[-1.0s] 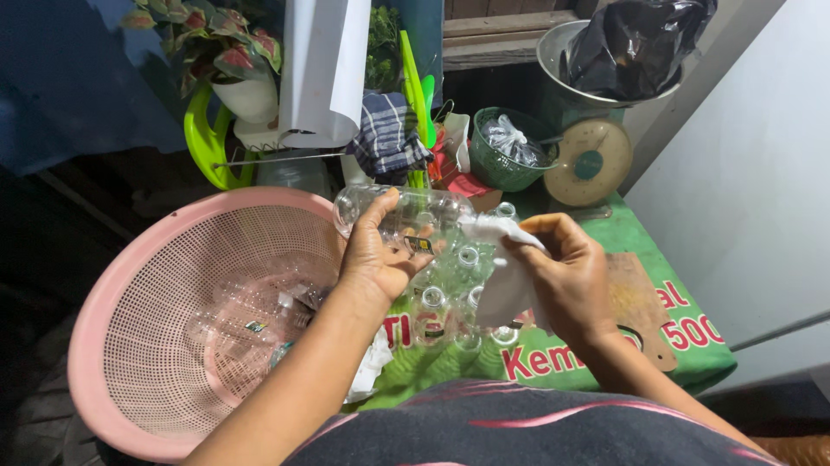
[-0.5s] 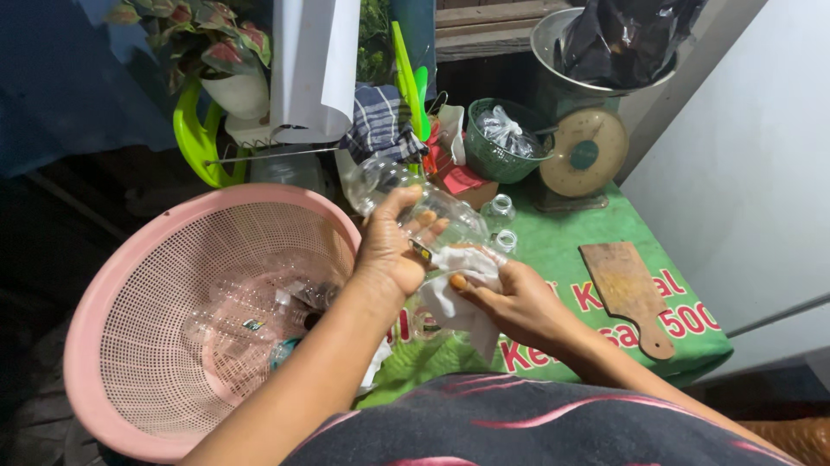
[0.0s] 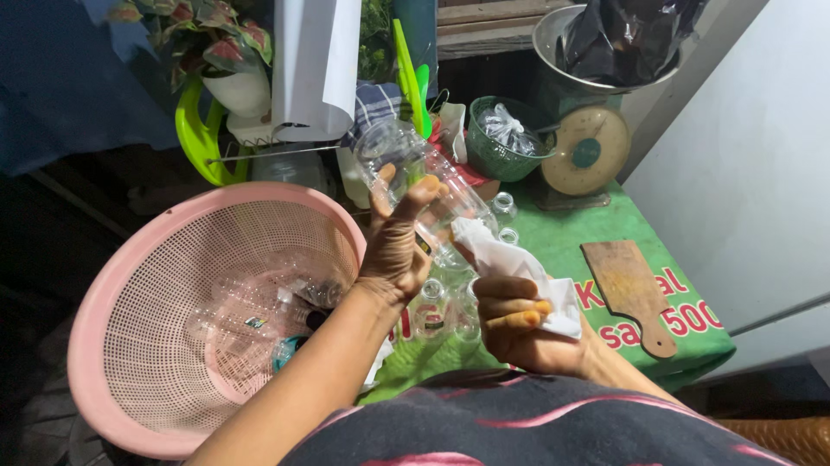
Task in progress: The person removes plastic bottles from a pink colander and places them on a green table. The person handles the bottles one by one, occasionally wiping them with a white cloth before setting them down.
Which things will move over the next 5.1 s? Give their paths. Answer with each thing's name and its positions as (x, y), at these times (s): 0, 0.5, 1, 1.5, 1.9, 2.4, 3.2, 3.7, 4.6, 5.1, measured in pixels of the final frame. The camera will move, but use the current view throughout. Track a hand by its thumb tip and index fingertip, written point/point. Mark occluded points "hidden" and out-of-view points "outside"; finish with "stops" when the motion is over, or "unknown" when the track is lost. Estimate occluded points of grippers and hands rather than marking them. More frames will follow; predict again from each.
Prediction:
clear plastic bottle: (421, 184) (424, 188) (410, 201) (421, 200) (422, 180) (393, 194) (395, 205) (425, 210) (582, 203) (548, 220)
white wiping cloth: (512, 269) (470, 280) (507, 274) (469, 287) (518, 274) (492, 279) (517, 287) (512, 269) (629, 224) (581, 233)
left hand: (429, 189)/(396, 166) (440, 175)/(401, 167) (417, 207)/(393, 179) (434, 188)/(392, 186) (433, 193)/(397, 156) (396, 182)/(395, 169) (368, 173)/(388, 191) (383, 177)/(418, 194) (397, 249)/(384, 239) (404, 256)/(392, 243)
right hand: (510, 268)/(478, 252) (467, 278)/(450, 274) (500, 262)/(505, 271) (463, 276)/(446, 280) (511, 263)/(529, 280) (487, 277)/(452, 256) (499, 247)/(505, 239) (463, 246)/(478, 194) (598, 181)/(612, 168) (549, 205)/(562, 190)

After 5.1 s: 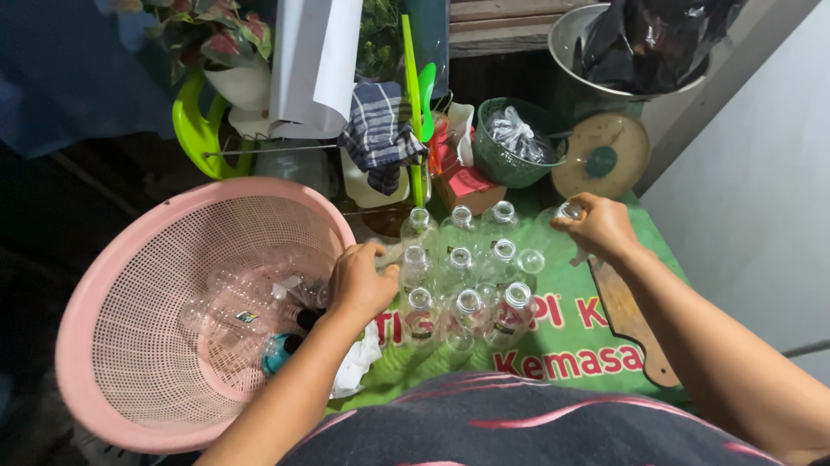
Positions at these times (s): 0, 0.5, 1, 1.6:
clear plastic bottle: (549, 238) (539, 238) (532, 237) (534, 233)
white wiping cloth: (582, 255) (570, 250) (563, 249) (570, 244)
right hand: (550, 223)/(565, 207) (539, 224)/(548, 211) (531, 220)/(541, 202) (539, 212)/(559, 195)

